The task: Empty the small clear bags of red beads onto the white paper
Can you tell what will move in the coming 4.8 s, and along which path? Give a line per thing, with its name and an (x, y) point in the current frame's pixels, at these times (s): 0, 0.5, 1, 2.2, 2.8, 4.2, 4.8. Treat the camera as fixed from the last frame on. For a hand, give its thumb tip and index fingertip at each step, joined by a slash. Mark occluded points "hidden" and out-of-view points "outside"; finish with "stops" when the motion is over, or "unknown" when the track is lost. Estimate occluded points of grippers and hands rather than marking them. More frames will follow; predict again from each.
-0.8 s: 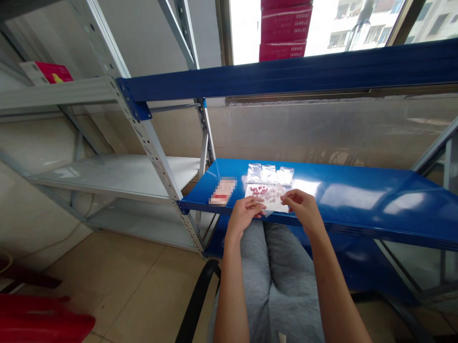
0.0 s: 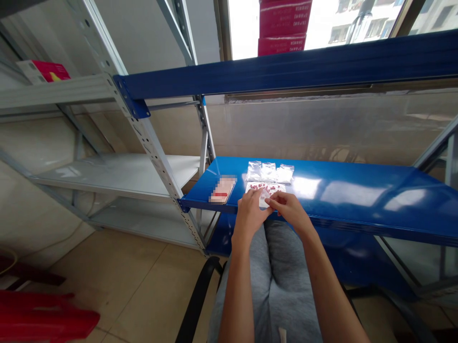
left hand: (272, 207)/(266, 189) (270, 205)/(262, 192) (265, 206)/(257, 194) (267, 208)/(260, 195) stops
right hand: (265, 199)/(271, 207) (277, 192)/(275, 195) (282, 196)/(281, 197) (272, 196)/(270, 197) (274, 192)/(271, 195) (277, 196)/(277, 198) (275, 193)/(275, 195)

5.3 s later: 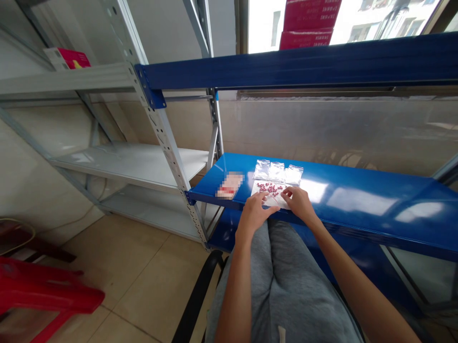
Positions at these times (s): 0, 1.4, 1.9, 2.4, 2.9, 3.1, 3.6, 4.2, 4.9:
small clear zip bag: (271, 202) (271, 202) (272, 201) (273, 206) (279, 205) (279, 204) (281, 203) (284, 201) (284, 206)
left hand: (279, 208)/(271, 194) (279, 208)/(271, 195) (281, 206)/(274, 194) (279, 202)/(272, 187) (275, 190)/(274, 192) (274, 189)/(273, 191) (276, 191)/(275, 192) (275, 192)/(275, 194) (279, 193)/(278, 195)
right hand: (283, 194)/(282, 196) (284, 191)/(282, 193) (276, 195)/(279, 203) (281, 199)/(281, 205) (288, 196)/(287, 189) (286, 194)/(287, 194) (289, 194)/(291, 197) (291, 194)/(292, 195) (288, 196)/(292, 200)

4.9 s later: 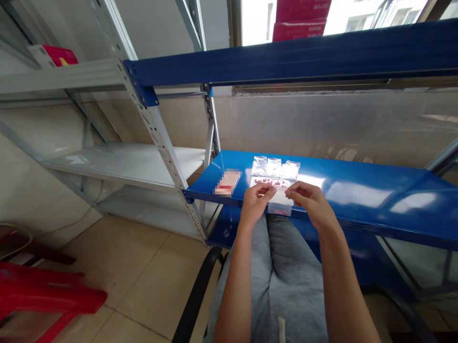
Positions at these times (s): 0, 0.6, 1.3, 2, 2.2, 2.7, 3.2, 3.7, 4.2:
small clear zip bag: (281, 201) (280, 201) (282, 201) (293, 199) (302, 197) (313, 193) stops
left hand: (276, 189)/(275, 190) (278, 188)/(277, 189) (281, 189)/(281, 191) (291, 195)/(286, 185) (296, 203)/(295, 195) (303, 196)/(304, 188) (296, 186)/(298, 184) (287, 173)/(291, 169) (291, 168)/(290, 164)
right hand: (285, 192)/(288, 195) (281, 190)/(282, 194) (286, 191)/(288, 195) (293, 197)/(294, 200) (302, 194)/(303, 196) (317, 196)/(318, 189) (310, 179)/(311, 179) (297, 173)/(297, 174) (300, 169)/(301, 173)

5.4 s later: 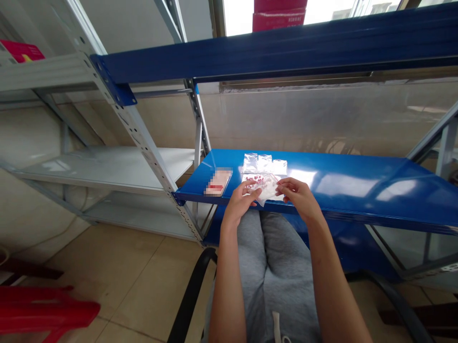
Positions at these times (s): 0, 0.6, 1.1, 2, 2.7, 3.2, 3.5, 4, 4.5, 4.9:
small clear zip bag: (267, 189) (265, 187) (265, 189) (260, 193) (258, 195) (262, 195) stops
left hand: (260, 190)/(258, 183) (268, 199)/(260, 183) (269, 204)/(263, 182) (270, 198)/(262, 183) (266, 199)/(257, 185) (271, 201)/(262, 187) stops
right hand: (277, 187)/(278, 186) (276, 184)/(278, 187) (274, 187)/(274, 190) (261, 189)/(263, 201) (275, 184)/(272, 185) (267, 187)/(267, 190) (272, 185)/(269, 186) (275, 185)/(273, 186) (271, 182)/(269, 185) (276, 182)/(275, 182)

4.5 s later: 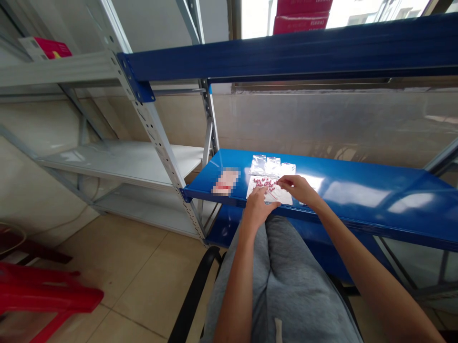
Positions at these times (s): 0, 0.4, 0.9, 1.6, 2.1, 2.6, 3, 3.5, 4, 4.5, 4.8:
right hand: (279, 185)/(277, 188) (285, 185)/(283, 185) (274, 188)/(274, 192) (275, 187)/(275, 191) (286, 179)/(285, 180) (284, 182)/(282, 182) (275, 186)/(275, 188) (280, 187)/(281, 193) (278, 234)/(276, 227) (273, 237)/(271, 233) (271, 248)/(269, 236)

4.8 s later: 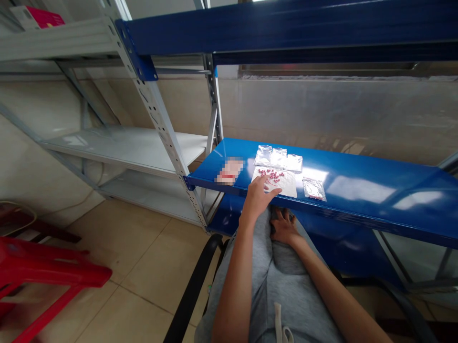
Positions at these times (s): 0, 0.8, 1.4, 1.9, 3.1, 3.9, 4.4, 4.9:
small clear zip bag: (271, 186) (270, 187) (271, 187) (272, 189) (271, 196) (272, 197) (272, 191) (284, 194)
left hand: (281, 190)/(273, 176) (279, 189)/(271, 176) (281, 190)/(273, 177) (282, 190)/(275, 176) (282, 190)/(273, 181) (286, 189)/(275, 179) (286, 190)/(278, 174) (282, 180)/(280, 173)
right hand: (273, 238)/(271, 226) (279, 226)/(271, 223) (288, 216)/(284, 220) (284, 167)/(281, 169) (288, 170)/(286, 172) (279, 177)/(280, 181) (279, 188)/(279, 190) (294, 181)/(294, 185)

